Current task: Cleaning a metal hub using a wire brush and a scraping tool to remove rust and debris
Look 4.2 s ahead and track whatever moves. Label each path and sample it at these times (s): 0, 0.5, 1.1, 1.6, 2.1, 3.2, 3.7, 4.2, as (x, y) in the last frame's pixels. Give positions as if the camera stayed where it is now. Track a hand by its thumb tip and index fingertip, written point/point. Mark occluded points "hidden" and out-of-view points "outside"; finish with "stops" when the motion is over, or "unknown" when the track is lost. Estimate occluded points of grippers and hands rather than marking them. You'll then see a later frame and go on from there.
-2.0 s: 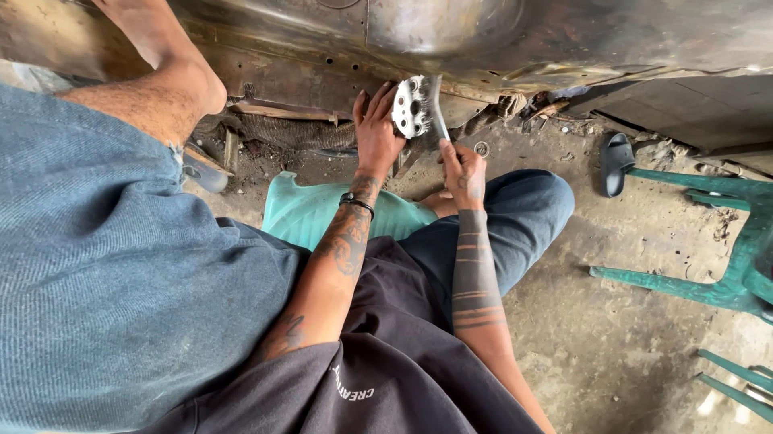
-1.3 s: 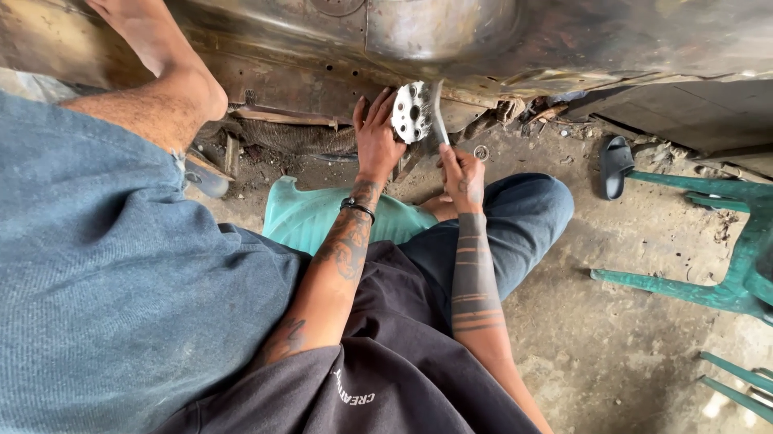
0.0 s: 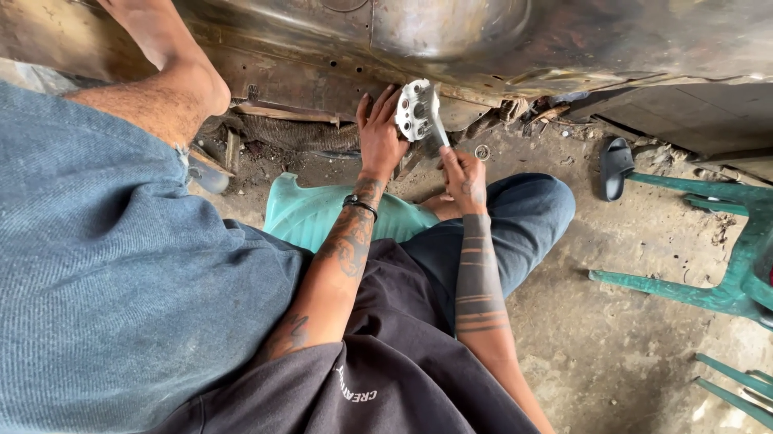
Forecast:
wire brush with gray handle: (440, 128) (449, 123) (450, 122) (439, 129) (441, 146) (460, 125) (452, 126) (462, 126)
right hand: (445, 145)/(440, 169) (451, 142)/(444, 165) (451, 144)/(447, 169) (446, 146)/(442, 171) (447, 169)/(444, 189) (471, 149)/(466, 167) stops

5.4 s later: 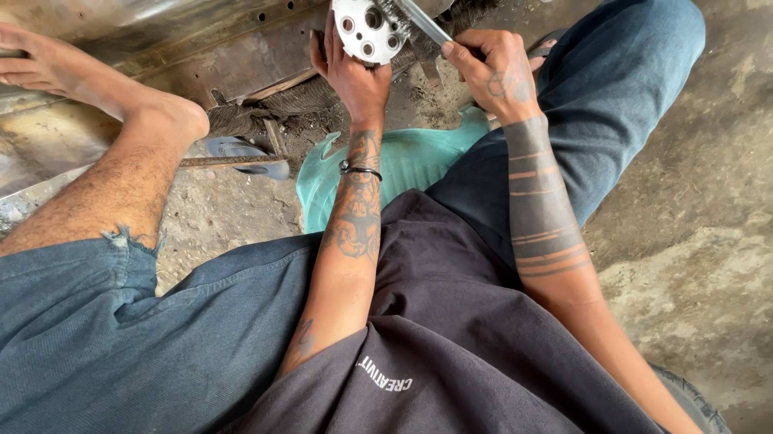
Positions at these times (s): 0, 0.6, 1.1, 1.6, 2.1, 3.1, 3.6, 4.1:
wire brush with gray handle: (420, 19) (413, 22) (406, 26) (413, 20) (417, 20) (421, 35) stops
right hand: (444, 42)/(469, 72) (435, 51)/(451, 76) (427, 53)/(454, 79) (435, 47)/(452, 76) (433, 49)/(455, 78) (437, 54)/(450, 87) stops

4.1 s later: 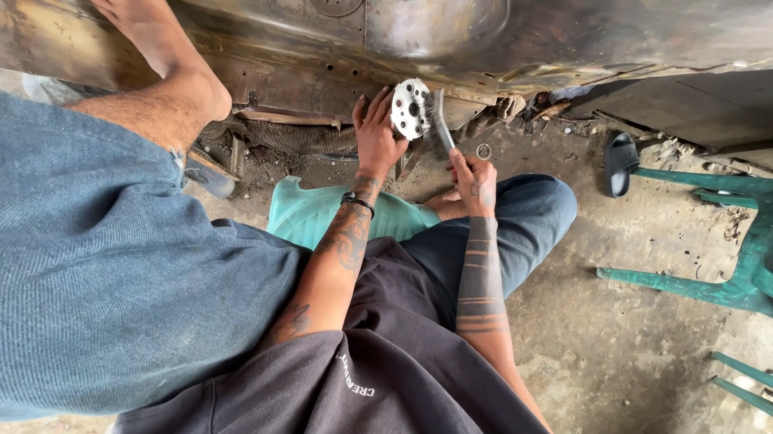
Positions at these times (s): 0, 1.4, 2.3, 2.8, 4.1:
right hand: (451, 150)/(447, 172) (464, 147)/(455, 169) (448, 148)/(445, 175) (448, 151)/(444, 175) (457, 168)/(458, 173)

